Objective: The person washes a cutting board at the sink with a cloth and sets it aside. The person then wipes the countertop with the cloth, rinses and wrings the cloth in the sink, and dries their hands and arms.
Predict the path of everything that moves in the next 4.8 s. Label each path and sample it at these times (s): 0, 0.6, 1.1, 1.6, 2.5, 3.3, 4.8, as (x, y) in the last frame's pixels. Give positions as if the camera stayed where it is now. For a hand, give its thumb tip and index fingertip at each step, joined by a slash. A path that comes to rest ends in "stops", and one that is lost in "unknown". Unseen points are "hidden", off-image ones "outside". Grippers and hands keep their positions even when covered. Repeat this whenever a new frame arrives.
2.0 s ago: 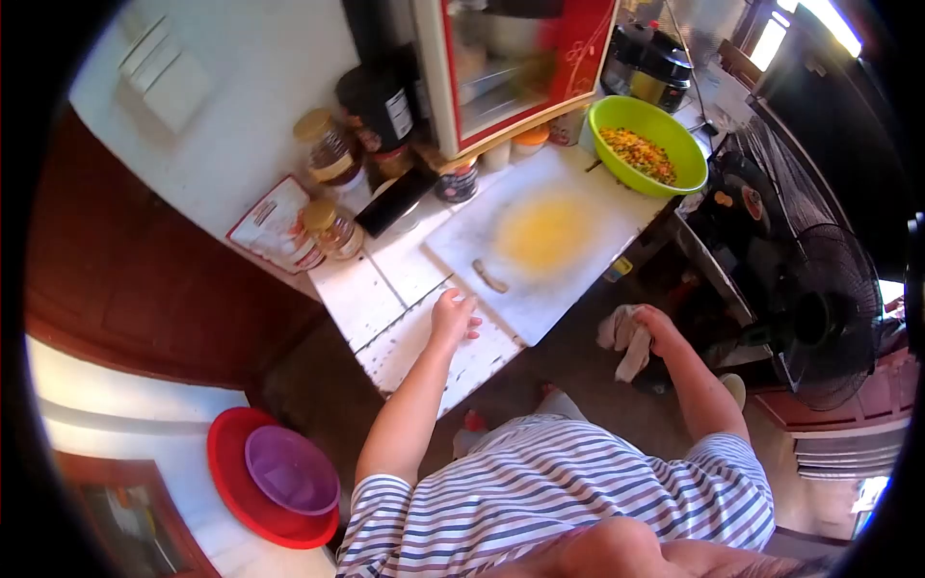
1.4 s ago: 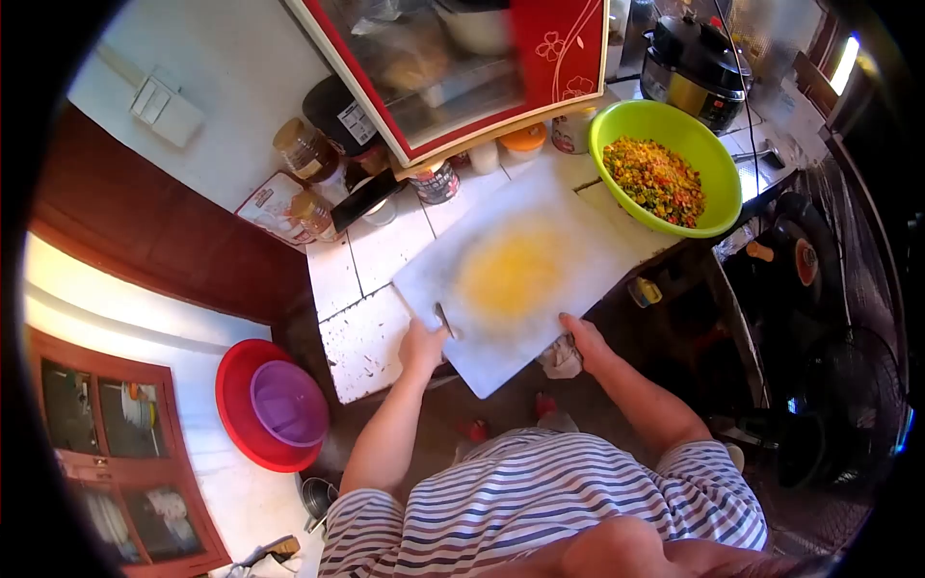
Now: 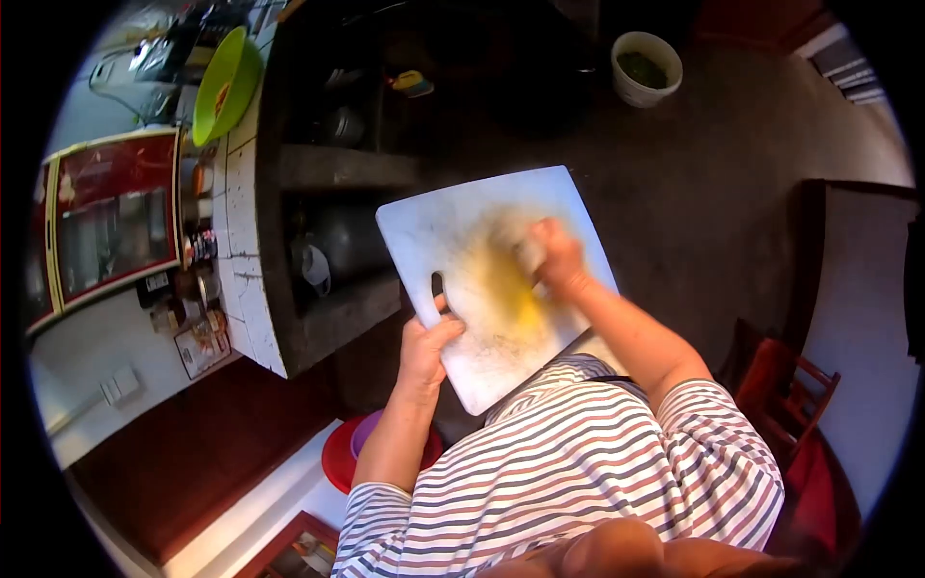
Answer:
white cutting board with yellow stain: (496, 279) (572, 273) (561, 293) (538, 252) (541, 241) (523, 255) (737, 65)
gray dishcloth: (517, 243) (554, 201) (629, 200) (526, 311) (578, 294) (550, 207) (790, 197)
left hand: (455, 329)/(454, 295) (526, 302)/(529, 278) (499, 346)/(499, 309) (477, 305)/(476, 272) (482, 298)/(481, 263) (492, 309)/(485, 271) (665, 63)/(669, 54)
right hand: (536, 254)/(535, 238) (575, 262)/(571, 243) (646, 196)/(642, 200) (546, 367)/(527, 359) (604, 318)/(593, 293) (548, 222)/(545, 203) (798, 172)/(795, 172)

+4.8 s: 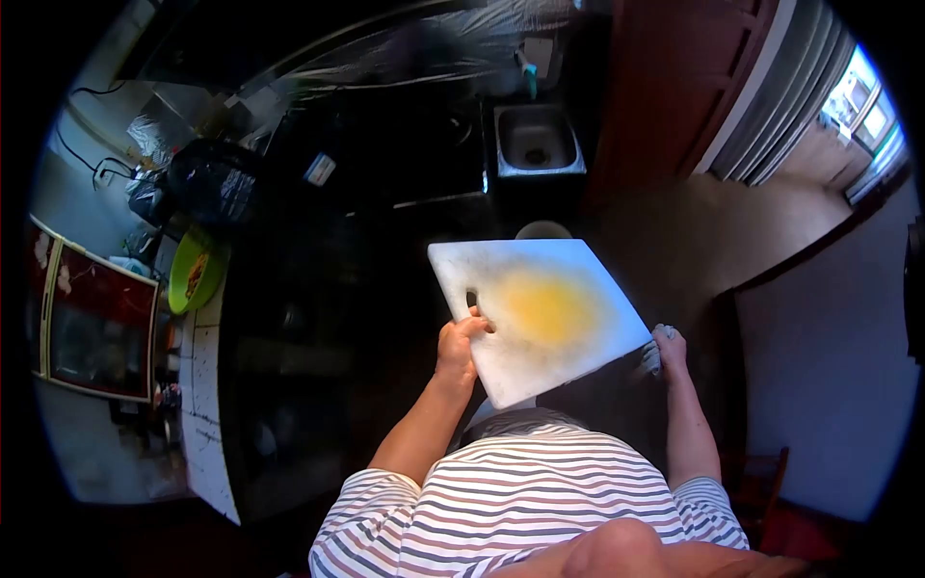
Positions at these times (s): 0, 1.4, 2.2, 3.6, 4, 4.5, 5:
white cutting board with yellow stain: (533, 312) (517, 110) (509, 113) stops
gray dishcloth: (650, 357) (538, 87) (535, 124) (539, 148) (530, 112) (509, 90) (552, 149)
left hand: (482, 323)/(492, 308) (499, 113)/(497, 112) (498, 116)/(493, 117) (502, 107)/(500, 108) stops
right hand: (656, 333)/(654, 332) (533, 80)/(535, 73) (516, 124)/(516, 122) (543, 150)/(541, 146) (505, 111)/(500, 105) (492, 90)/(491, 89) (535, 140)/(538, 142)

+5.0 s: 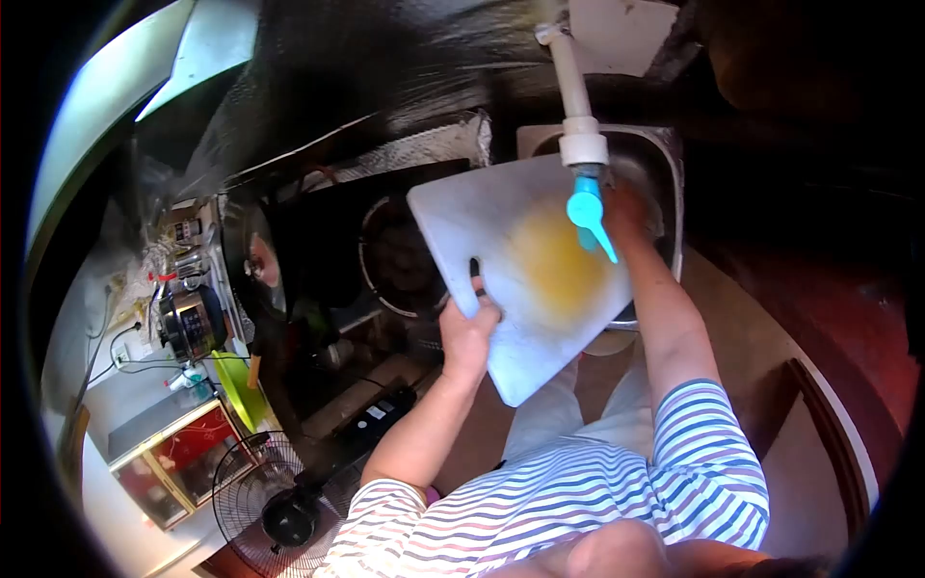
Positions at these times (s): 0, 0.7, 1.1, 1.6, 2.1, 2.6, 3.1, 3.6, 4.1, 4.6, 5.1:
white cutting board with yellow stain: (526, 266) (530, 278) (535, 279) (536, 276) (532, 277) (535, 263) (521, 272) (518, 279) (510, 264) (512, 242) (512, 242)
gray dishcloth: (636, 211) (617, 217) (613, 241) (623, 241) (620, 237) (522, 197) (627, 213) (543, 222) (609, 243) (614, 243) (599, 240)
left hand: (493, 305)/(490, 283) (499, 314)/(494, 286) (499, 313)/(495, 286) (506, 313)/(501, 287) (502, 314)/(497, 287) (502, 313)/(496, 286) (487, 308)/(487, 287) (481, 314)/(478, 297) (464, 294)/(430, 275) (645, 231)/(653, 215) (587, 192)/(585, 185)
right hand: (608, 188)/(614, 182) (580, 223)/(584, 217) (588, 256)/(597, 245) (597, 271)/(607, 262) (579, 253)/(587, 245) (514, 207)/(522, 203) (608, 240)/(619, 227) (531, 236)/(534, 226) (561, 239)/(566, 237) (599, 275)/(603, 272) (620, 227)/(611, 206)

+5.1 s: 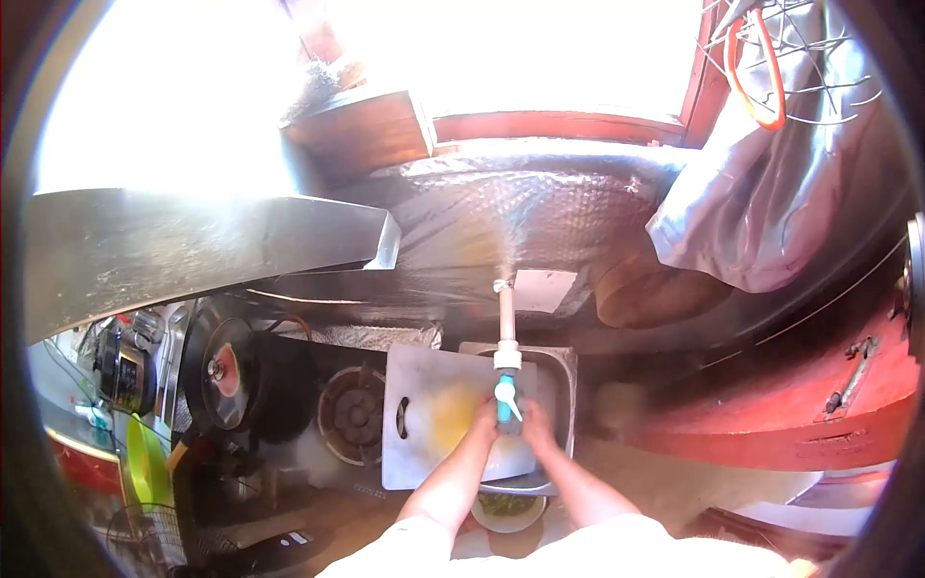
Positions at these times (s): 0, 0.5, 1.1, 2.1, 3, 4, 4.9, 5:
gray dishcloth: (510, 425) (523, 414) (501, 435) (506, 425) (501, 409) (515, 432) (483, 451) (481, 430)
left hand: (504, 392)/(503, 388) (512, 406)/(511, 403) (508, 409)/(511, 413) (522, 401)/(529, 403) (498, 405)/(492, 391) (529, 413)/(497, 385) (486, 419)/(485, 412) (484, 411)/(477, 403)
right hand: (526, 414)/(521, 400) (532, 391)/(540, 381) (507, 418)/(499, 409) (505, 433)/(503, 416) (516, 388)/(510, 386) (494, 401)/(484, 402) (469, 446)/(463, 452) (465, 442)/(471, 443)

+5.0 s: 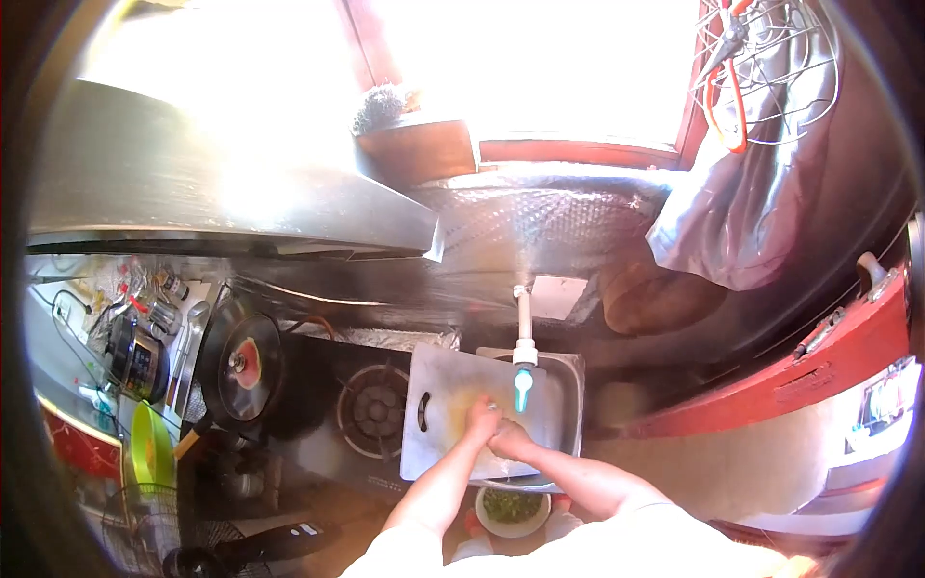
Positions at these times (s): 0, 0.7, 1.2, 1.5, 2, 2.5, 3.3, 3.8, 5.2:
white cutting board with yellow stain: (468, 409) (468, 409) (468, 409) (468, 409) (468, 409) (475, 417) (478, 475) (447, 576) outside
gray dishcloth: (496, 426) (520, 459) (511, 436) (510, 437) (522, 443) (546, 458) (520, 480) (493, 423) (546, 478)
left hand: (499, 409)/(493, 402) (504, 447)/(512, 440) (511, 448)/(507, 436) (521, 453)/(515, 444) (501, 435)/(505, 415) (420, 410)/(407, 400) (458, 498)/(453, 484) outside outside
right hand: (482, 435)/(487, 437) (509, 460)/(507, 468) (512, 444)/(510, 430) (517, 442)/(517, 431) (540, 436)/(527, 436) (557, 455)/(554, 445) (540, 500)/(525, 474) (505, 441)/(493, 418) (539, 466)/(518, 474)

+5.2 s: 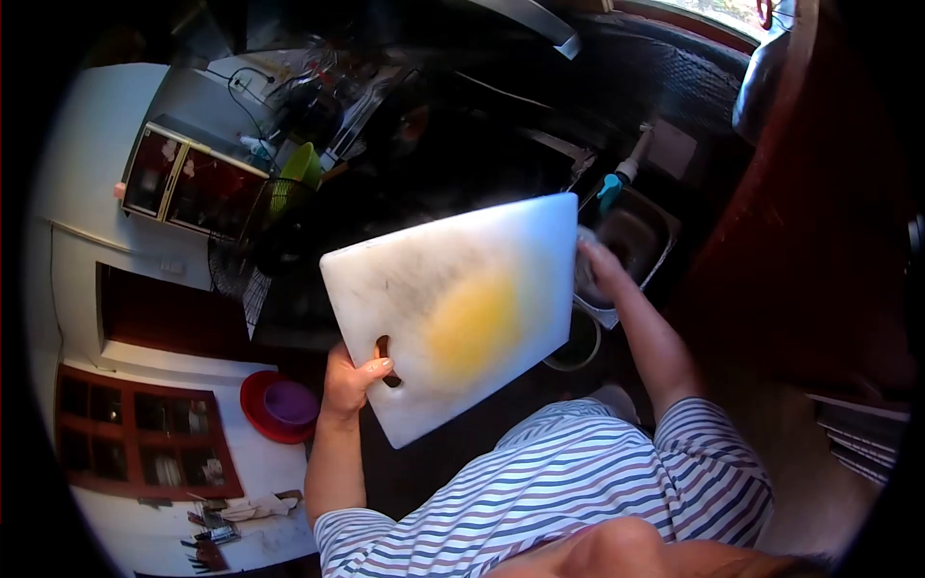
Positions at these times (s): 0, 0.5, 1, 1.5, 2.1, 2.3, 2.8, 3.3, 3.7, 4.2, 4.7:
white cutting board with yellow stain: (457, 309) (437, 370) (391, 423) (342, 510) (298, 566) (298, 567) (281, 532) (273, 535) (284, 537) (276, 535) (275, 531)
gray dishcloth: (584, 254) (530, 327) (454, 412) (302, 463) (384, 513) (405, 530) (330, 467) (273, 486) (256, 523) stops
left hand: (387, 362)/(384, 352) (384, 378)/(386, 367) (378, 463)/(375, 455) (327, 537)/(324, 536) outside outside (274, 545)/(270, 543) (263, 543)/(260, 541) (275, 543)/(274, 541) (264, 542)/(264, 540) (262, 537)/(264, 535)
right hand: (582, 236)/(567, 241) (535, 334)/(540, 333) (463, 414)/(451, 410) (321, 467)/(302, 461) (365, 503)/(373, 516) (386, 527)/(401, 536) (321, 464)/(330, 469) (265, 489)/(266, 486) (253, 528)/(251, 524) stops

